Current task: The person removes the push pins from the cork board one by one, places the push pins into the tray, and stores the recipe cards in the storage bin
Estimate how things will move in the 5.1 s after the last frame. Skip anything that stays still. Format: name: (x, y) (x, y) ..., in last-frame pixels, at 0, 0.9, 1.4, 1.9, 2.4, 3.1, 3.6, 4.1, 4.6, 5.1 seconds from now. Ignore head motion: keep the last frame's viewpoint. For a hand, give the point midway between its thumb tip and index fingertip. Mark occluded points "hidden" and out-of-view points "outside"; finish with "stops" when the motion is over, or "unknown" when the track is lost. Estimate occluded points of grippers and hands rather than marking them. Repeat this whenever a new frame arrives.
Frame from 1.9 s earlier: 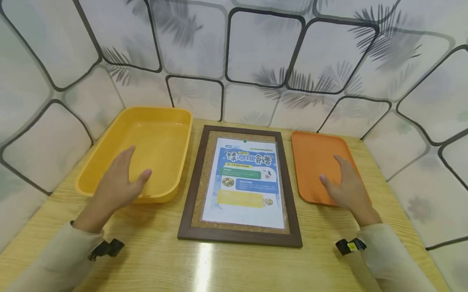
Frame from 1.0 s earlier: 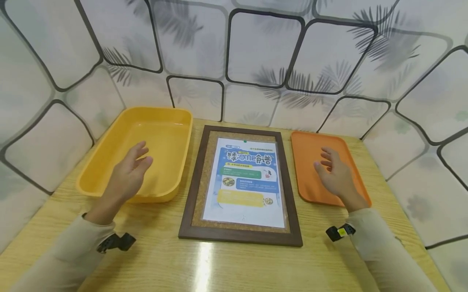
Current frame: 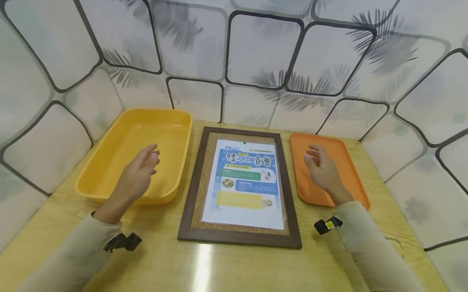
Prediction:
left hand: (157, 149) (175, 148) (184, 149) (193, 150) (201, 155) (206, 158) (206, 162) (207, 162) (207, 166) (209, 170)
right hand: (306, 150) (296, 142) (290, 138) (282, 136) (276, 136) (266, 139) (259, 141) (257, 141) (252, 141) (249, 142)

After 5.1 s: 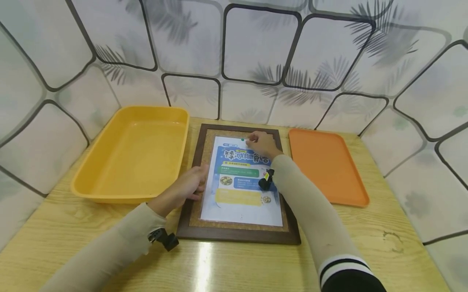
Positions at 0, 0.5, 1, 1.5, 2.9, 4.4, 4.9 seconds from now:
left hand: (207, 168) (206, 166) (210, 177) (209, 183) stops

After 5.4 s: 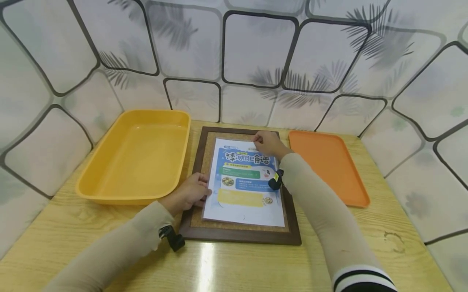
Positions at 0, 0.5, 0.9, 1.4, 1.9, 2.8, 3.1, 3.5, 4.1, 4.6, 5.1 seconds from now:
laminated recipe card: (244, 179) (242, 176) (242, 174) (242, 175) (242, 171) (235, 157) (232, 155) (225, 150) (211, 145) (199, 142) (188, 139)
green push pin: hidden hidden hidden hidden (267, 134) (271, 134) (275, 134) (279, 134) hidden hidden hidden
left hand: (210, 186) (209, 184) (208, 183) (207, 183) (206, 178) (198, 166) (195, 165) (187, 160) (172, 156) (161, 154) (149, 152)
right hand: (255, 142) (257, 141) (259, 140) (264, 139) (268, 136) (274, 133) (277, 134) (281, 135) (287, 137) (292, 139) (299, 143)

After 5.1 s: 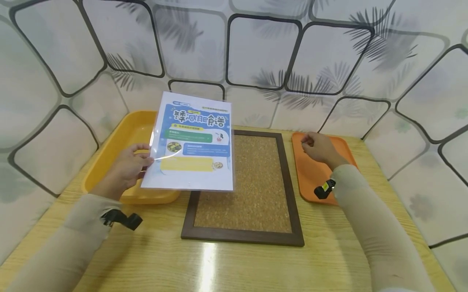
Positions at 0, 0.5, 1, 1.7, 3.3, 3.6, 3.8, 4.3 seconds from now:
laminated recipe card: (192, 140) (182, 140) (173, 141) (162, 142) hidden (136, 140) hidden hidden
left hand: (154, 152) (143, 153) (134, 154) (123, 155) unknown
right hand: (302, 144) (308, 147) (313, 152) (317, 158) (316, 166) stops

